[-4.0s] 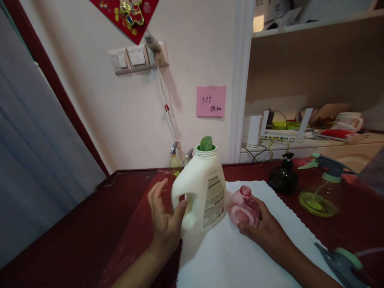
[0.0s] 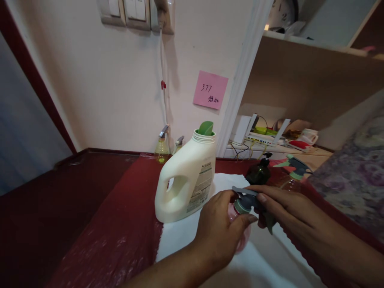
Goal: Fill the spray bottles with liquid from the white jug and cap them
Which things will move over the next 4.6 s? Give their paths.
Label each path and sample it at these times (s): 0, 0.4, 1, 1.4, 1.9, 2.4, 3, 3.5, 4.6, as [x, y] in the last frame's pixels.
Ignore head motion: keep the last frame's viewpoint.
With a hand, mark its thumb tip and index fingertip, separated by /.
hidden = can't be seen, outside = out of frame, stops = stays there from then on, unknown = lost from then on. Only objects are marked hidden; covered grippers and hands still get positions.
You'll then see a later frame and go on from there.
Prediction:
left hand: [255, 218]/[249, 203] [253, 218]/[246, 205] [255, 225]/[244, 206] [253, 216]/[244, 210] [256, 217]/[241, 203] [258, 219]/[242, 205] [258, 220]/[244, 205] [251, 215]/[253, 208] [252, 215]/[246, 209]
right hand: [257, 195]/[237, 190] [249, 198]/[233, 190] [246, 202]/[230, 192] [248, 202]/[232, 193] [247, 201]/[231, 194] [248, 204]/[231, 195] [249, 203]/[231, 195] [251, 202]/[237, 205] [251, 202]/[237, 205]

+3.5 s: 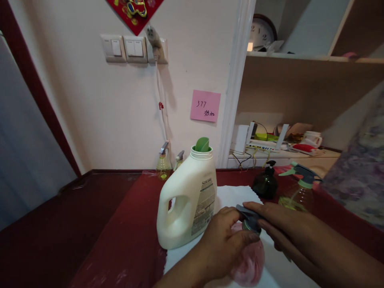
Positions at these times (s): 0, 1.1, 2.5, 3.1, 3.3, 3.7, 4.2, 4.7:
pink spray bottle: [248, 258] [250, 258] [247, 257] [247, 258] [249, 259] [250, 260] [253, 255] [252, 247]
gray and green spray head: [251, 218] [251, 220] [251, 219] [251, 219] [252, 219] [252, 216] [259, 219] [259, 214]
left hand: [261, 237]/[262, 229] [262, 237]/[255, 229] [263, 240]/[265, 229] [265, 240]/[262, 226] [271, 246]/[258, 221] [260, 235]/[259, 232] [257, 226]/[256, 234] [257, 225]/[248, 211]
right hand: [258, 222]/[244, 226] [259, 222]/[244, 226] [258, 224]/[244, 223] [258, 224]/[247, 223] [258, 223]/[242, 218] [260, 221]/[241, 200] [274, 277]/[257, 228] [255, 269]/[247, 228]

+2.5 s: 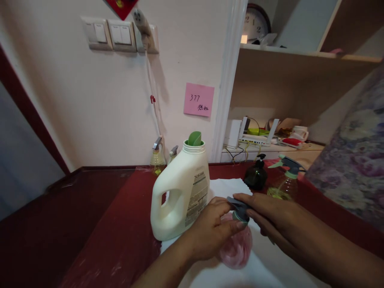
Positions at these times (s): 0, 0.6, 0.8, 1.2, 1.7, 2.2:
pink spray bottle: [235, 243] [235, 244] [237, 244] [238, 245] [241, 241] [240, 234]
gray and green spray head: [240, 209] [240, 208] [240, 208] [241, 206] [247, 208] [248, 203]
left hand: [250, 227]/[252, 217] [251, 227]/[250, 214] [257, 231]/[247, 210] [247, 222]/[247, 220] [245, 215]/[244, 222] [245, 214]/[238, 201]
right hand: [246, 213]/[234, 213] [246, 212]/[236, 212] [246, 212]/[232, 208] [248, 210]/[231, 191] [259, 258]/[246, 217] [243, 253]/[237, 217]

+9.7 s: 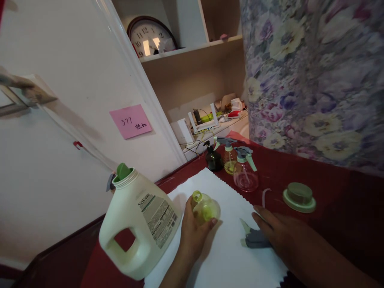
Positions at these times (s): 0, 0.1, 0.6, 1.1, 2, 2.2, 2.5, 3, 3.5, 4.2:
white detergent jug: [138, 224] [138, 224] [138, 224] [138, 224] [115, 256] [112, 268] [119, 267] [127, 253] [129, 251] [129, 247]
yellow spray bottle: [206, 209] [205, 209] [205, 210] [205, 210] [197, 214] [196, 215] stops
gray and green spray head: [259, 238] [259, 243] [260, 248] [258, 235] [270, 233] stops
left hand: [215, 217]/[195, 195] [214, 217]/[195, 194] [211, 225]/[187, 197] [119, 251]/[87, 234] [97, 243]/[91, 220] [95, 261]/[99, 228] [98, 276]/[107, 236] [112, 259]/[124, 220] [111, 262]/[126, 223] [101, 264]/[124, 223]
right hand: [279, 231]/[250, 217] [283, 243]/[251, 222] [278, 252]/[247, 229] [254, 235]/[239, 220] unknown

